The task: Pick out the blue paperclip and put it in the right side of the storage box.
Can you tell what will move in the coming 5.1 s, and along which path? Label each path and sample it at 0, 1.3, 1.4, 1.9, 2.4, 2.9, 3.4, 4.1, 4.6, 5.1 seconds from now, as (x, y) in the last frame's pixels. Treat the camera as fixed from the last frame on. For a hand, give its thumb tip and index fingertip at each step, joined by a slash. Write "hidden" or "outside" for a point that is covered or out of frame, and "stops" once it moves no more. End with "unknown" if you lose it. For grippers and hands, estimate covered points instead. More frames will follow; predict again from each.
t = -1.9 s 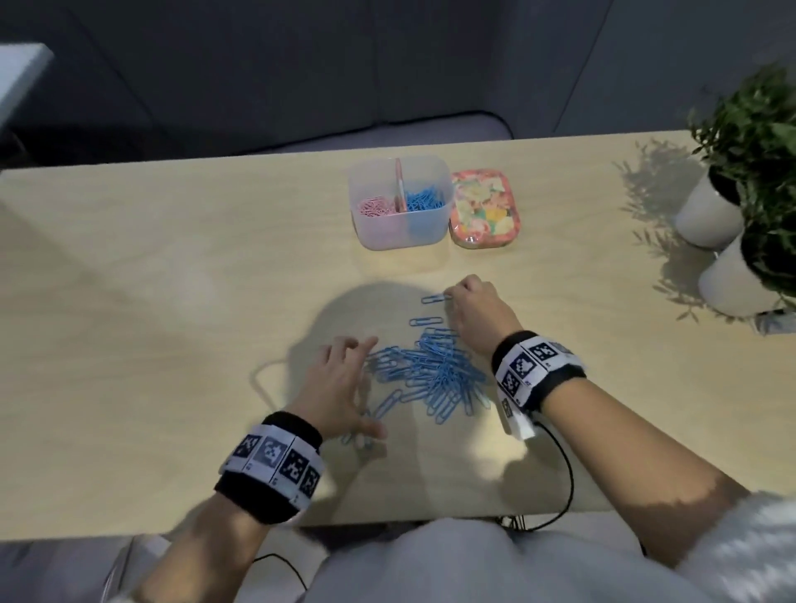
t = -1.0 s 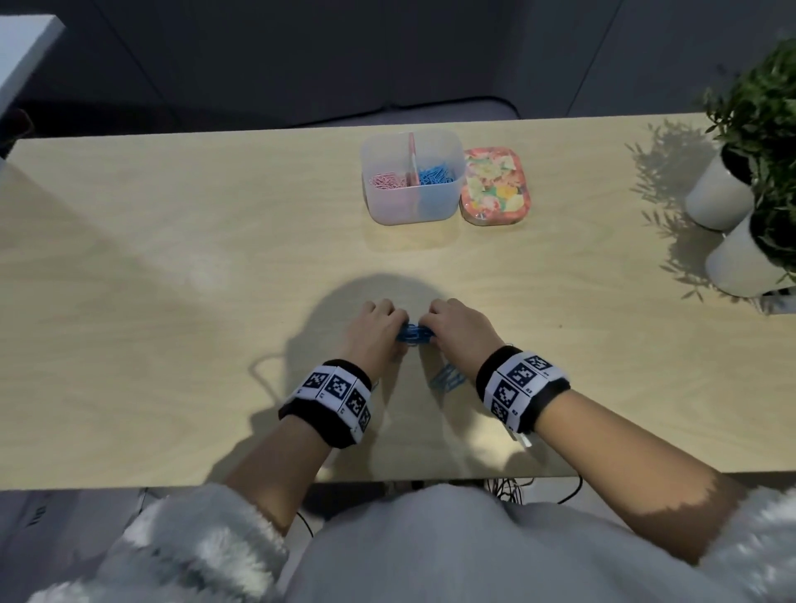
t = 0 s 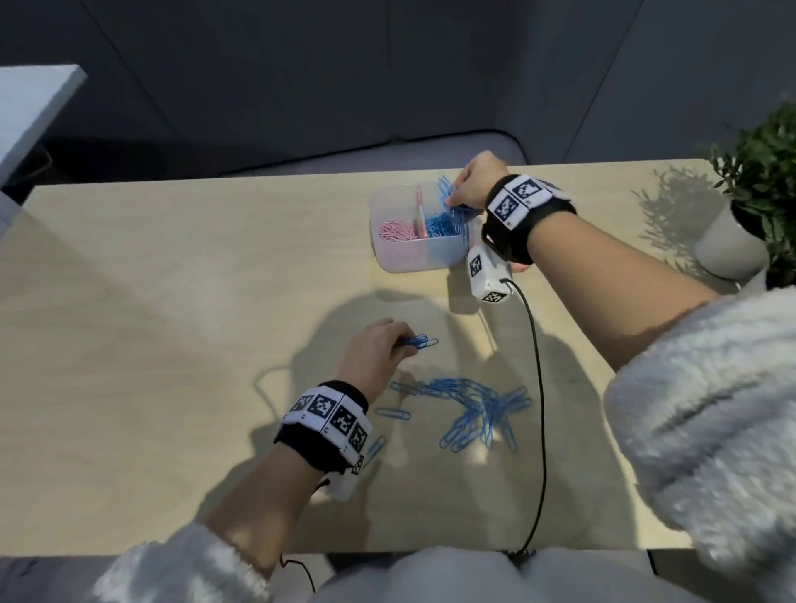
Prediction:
pile of blue paperclips: (475, 408) (475, 408) (453, 417) (463, 422) (451, 416) (447, 400) (468, 438) stops
bunch of blue paperclips: hidden hidden hidden hidden hidden hidden (481, 381) (447, 205) hidden hidden
small bunch of blue paperclips: hidden hidden hidden hidden hidden hidden (427, 387) (424, 351) hidden hidden
left hand: (416, 346)/(411, 342) (387, 455)/(377, 397) (381, 451)/(375, 417) (410, 414)/(413, 390) (447, 459)/(424, 382) (430, 404)/(432, 386) (414, 394)/(418, 381) (410, 356)/(414, 351) (441, 219)/(433, 221) (450, 366)/(434, 320)
right hand: (446, 199)/(457, 187) (457, 347)/(448, 337) (460, 379)/(449, 368) (481, 454)/(489, 394) (458, 455)/(459, 366) (461, 398)/(447, 372) (487, 368)/(472, 369) (457, 196)/(451, 196) (514, 240)/(492, 239) (510, 476)/(521, 382)

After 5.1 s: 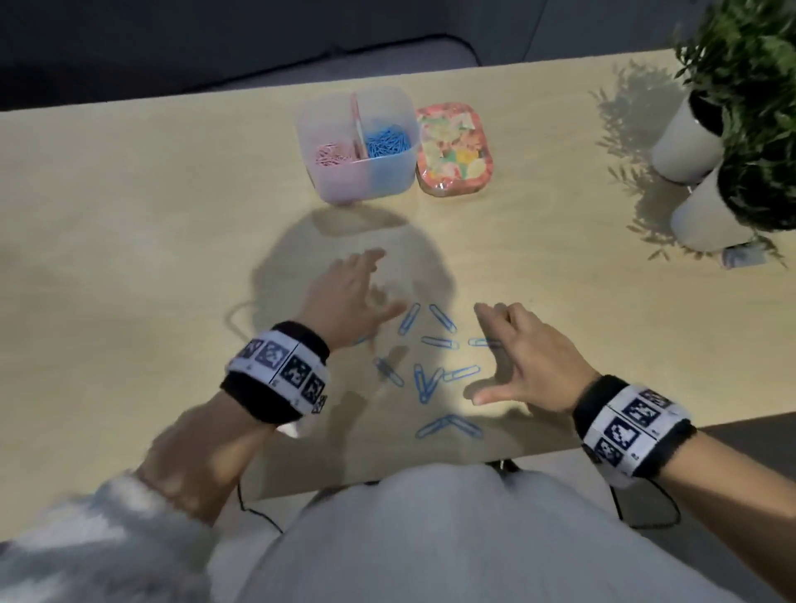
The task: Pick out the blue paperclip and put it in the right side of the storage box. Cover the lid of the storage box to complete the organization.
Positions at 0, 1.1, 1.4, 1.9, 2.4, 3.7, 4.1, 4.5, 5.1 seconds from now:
pile of blue paperclips: (433, 370) (422, 349) (425, 350) (419, 341) (449, 266) hidden hidden hidden hidden
small bunch of blue paperclips: hidden hidden hidden hidden (407, 330) (390, 329) (369, 328) (362, 266) hidden
blue paperclip: hidden hidden hidden (399, 373) (399, 373) (399, 373) (399, 373) (393, 372) (384, 235)
left hand: (404, 299)/(384, 252) (392, 362)/(398, 321) (389, 375)/(386, 336) (404, 343)/(408, 335) (398, 335)/(404, 314) (379, 322)/(378, 318) (362, 333)/(359, 324) (354, 273)/(354, 269) (400, 120)/(379, 109)
right hand: (471, 400)/(479, 308) (439, 330)/(431, 317) (435, 392)/(446, 339) (443, 364)/(439, 351) (465, 274)/(461, 280) (445, 373)/(448, 369) (399, 348)/(404, 348) (401, 367)/(399, 369) (424, 340)/(418, 335)

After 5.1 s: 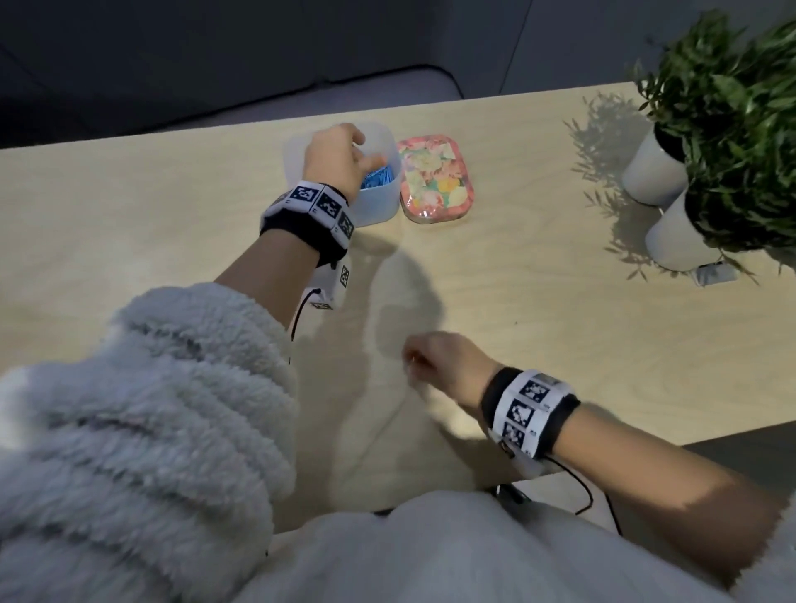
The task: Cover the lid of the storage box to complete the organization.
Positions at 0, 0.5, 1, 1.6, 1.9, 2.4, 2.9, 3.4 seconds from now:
translucent storage box: (358, 178) (341, 180) (347, 188) (355, 232) (359, 248) (364, 247) stops
colorful patterned lid: (434, 178) (434, 176) (433, 175) (438, 153) (367, 208) (359, 207) stops
blue paperclip: (371, 264) (360, 150) hidden hidden hidden hidden hidden hidden
left hand: (383, 155)/(362, 144) (303, 183)/(288, 167) (302, 184)/(286, 172) (309, 233)/(296, 213) (296, 200)/(287, 196) (303, 185)/(319, 191) (310, 177)/(320, 182) (314, 185)/(323, 186)
right hand: (413, 366)/(407, 361) (358, 124)/(353, 134) (428, 201)/(473, 193) (486, 141)/(498, 104) (410, 173)/(399, 178) (398, 169)/(385, 173) (407, 172)/(395, 177) (410, 170)/(399, 177)

